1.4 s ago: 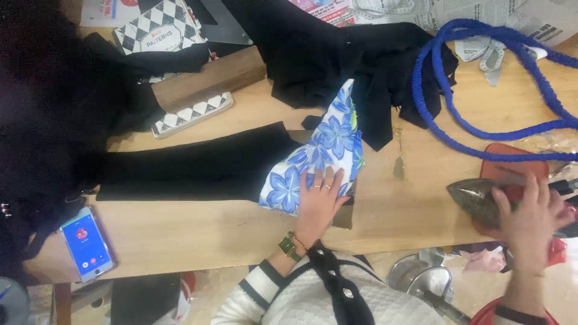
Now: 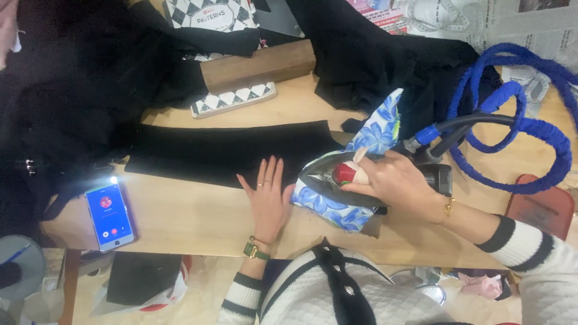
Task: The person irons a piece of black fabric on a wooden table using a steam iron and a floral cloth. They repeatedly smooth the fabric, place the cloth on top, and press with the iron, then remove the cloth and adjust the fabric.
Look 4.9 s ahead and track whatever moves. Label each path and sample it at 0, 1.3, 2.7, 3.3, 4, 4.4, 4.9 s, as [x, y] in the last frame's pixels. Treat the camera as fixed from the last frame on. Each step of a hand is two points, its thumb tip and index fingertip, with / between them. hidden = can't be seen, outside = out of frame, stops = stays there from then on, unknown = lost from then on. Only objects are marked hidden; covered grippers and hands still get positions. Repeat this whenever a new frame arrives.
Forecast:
steam iron with red handle and blue hose: [366, 179] [368, 177] [371, 178] [391, 180] [524, 228] [540, 231] [538, 231]
blue and white floral cloth: [350, 181] [350, 181] [350, 181] [350, 181] [350, 181] [350, 181] [346, 153]
left hand: [296, 182]/[283, 160] [270, 178]/[265, 162] [272, 182]/[268, 167] [309, 193]/[303, 175] [347, 193]/[340, 168] [330, 164]/[325, 153] [337, 112]/[338, 117]
right hand: [341, 189]/[362, 172] [344, 186]/[364, 165] [347, 182]/[367, 165] [377, 182]/[396, 164] [529, 210]/[540, 197] [558, 214]/[570, 227] [541, 195]/[534, 182]

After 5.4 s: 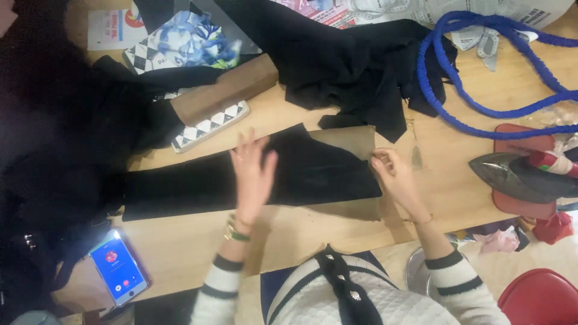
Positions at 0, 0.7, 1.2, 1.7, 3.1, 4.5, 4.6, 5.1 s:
black sleeve-shaped fabric piece: [255, 176] [256, 176] [254, 175] [313, 161] [328, 155] [337, 162] stops
left hand: [275, 155]/[268, 139] [322, 204]/[313, 182] [311, 197]/[294, 178] [332, 192]/[319, 172] [271, 175]/[264, 177] [326, 210]/[321, 189] [325, 211]/[321, 190] [344, 205]/[339, 183]
right hand: [372, 161]/[373, 151] [372, 161]/[377, 157] [347, 162]/[353, 151] [417, 158]/[419, 155] [286, 114]/[288, 114] [421, 187]/[416, 184] [421, 191]/[414, 181] [364, 181]/[361, 167]

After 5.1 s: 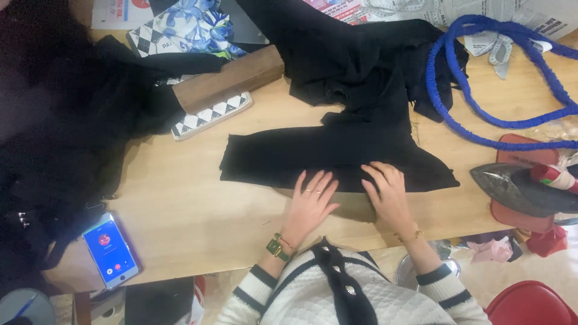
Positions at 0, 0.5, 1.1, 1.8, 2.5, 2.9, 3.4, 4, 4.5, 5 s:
blue and white floral cloth: [194, 29] [194, 29] [194, 29] [194, 29] [194, 29] [194, 29] [194, 29] [228, 33] [332, 134] [370, 137]
left hand: [342, 204]/[339, 182] [336, 214]/[337, 192] [278, 157]/[278, 139] [354, 200]/[351, 173] [300, 196]/[289, 172] [298, 194]/[287, 172] [207, 75]/[197, 62] [247, 48]/[246, 44] [343, 160]/[347, 134] [321, 127]/[312, 114]
right hand: [364, 181]/[363, 167] [361, 186]/[358, 173] [361, 188]/[358, 174] [381, 188]/[380, 172] [384, 190]/[384, 174] [391, 185]/[391, 170] [383, 184]/[384, 168] [382, 184]/[385, 168] [372, 160]/[372, 155] [415, 158]/[417, 157]

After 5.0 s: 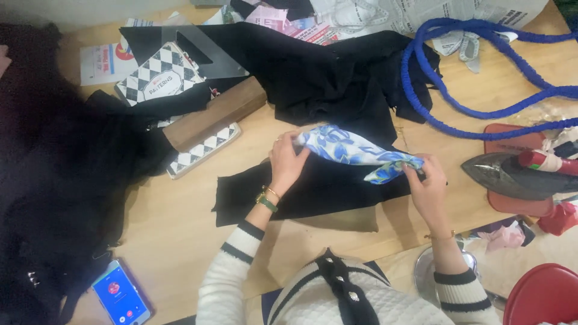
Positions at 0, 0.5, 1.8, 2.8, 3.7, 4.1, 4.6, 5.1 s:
steam iron with red handle and blue hose: [522, 174] [522, 174] [522, 174] [522, 174] [522, 174] [522, 174] [517, 177] [385, 177]
blue and white floral cloth: [359, 151] [353, 149] [342, 132] [334, 175] stops
left hand: [310, 147]/[300, 135] [301, 129]/[304, 124] [292, 111]/[285, 113] [355, 210]/[341, 184] [348, 211]/[328, 187] [355, 211]/[335, 185] [337, 212]/[312, 192] [305, 214]/[278, 196]
right hand: [404, 165]/[406, 164] [413, 165]/[409, 152] [384, 117]/[388, 112] [348, 203]/[345, 184] [366, 203]/[359, 181] [518, 189]/[548, 148] [513, 171]/[521, 143] [370, 185]/[373, 164]

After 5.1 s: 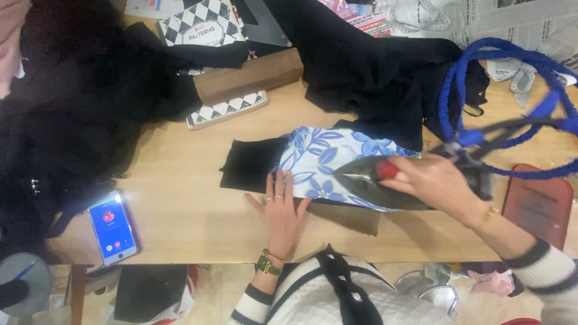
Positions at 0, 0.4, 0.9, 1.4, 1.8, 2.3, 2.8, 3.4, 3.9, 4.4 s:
steam iron with red handle and blue hose: [402, 181] [319, 172] [366, 178] [328, 181] [302, 175] [383, 177] [347, 172] [322, 171] [366, 172] [294, 171]
wooden clapper block: [248, 76] [248, 76] [248, 76] [248, 76] [248, 76] [248, 76] [249, 78] [216, 57] [181, 227] [206, 217]
left hand: [310, 196]/[289, 171] [263, 191]/[251, 175] [253, 194]/[243, 181] [243, 201]/[234, 188] [233, 200]/[222, 190] [257, 117]/[250, 99] [269, 93]/[257, 56] [230, 87]/[192, 55] [170, 210]/[178, 197] [174, 219]/[204, 200]
right hand: [384, 184]/[394, 164] [294, 180]/[311, 162] [350, 182]/[367, 167] [309, 188]/[325, 168] [280, 179]/[295, 163] [371, 181]/[387, 166] [320, 189]/[335, 165] [291, 176]/[308, 159] [344, 177]/[361, 162] [261, 178]/[277, 162]

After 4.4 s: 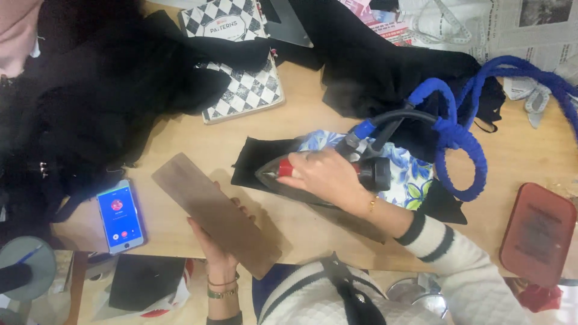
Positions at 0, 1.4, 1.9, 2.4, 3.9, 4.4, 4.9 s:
steam iron with red handle and blue hose: [316, 176] [541, 246] [536, 246] stops
blue and white floral cloth: [363, 172] [363, 172] [363, 172] [363, 173] [400, 36] stops
black sleeve-shaped fabric piece: [349, 177] [349, 177] [349, 177] [349, 177] [375, 181] [397, 182] [391, 186]
wooden clapper block: [221, 215] [366, 186] [352, 175] [229, 89] [233, 87] stops
left hand: [189, 215]/[219, 197] [370, 208]/[387, 173] [355, 197]/[377, 161] [249, 105]/[249, 66] [355, 218]/[343, 184] [371, 225]/[364, 192] [347, 223]/[340, 189]
right hand: [280, 180]/[297, 166] [543, 233]/[565, 232] [509, 217]/[529, 198] [367, 215]/[365, 203] [423, 156]/[426, 155] [404, 176]/[402, 166] [316, 149]/[318, 146]

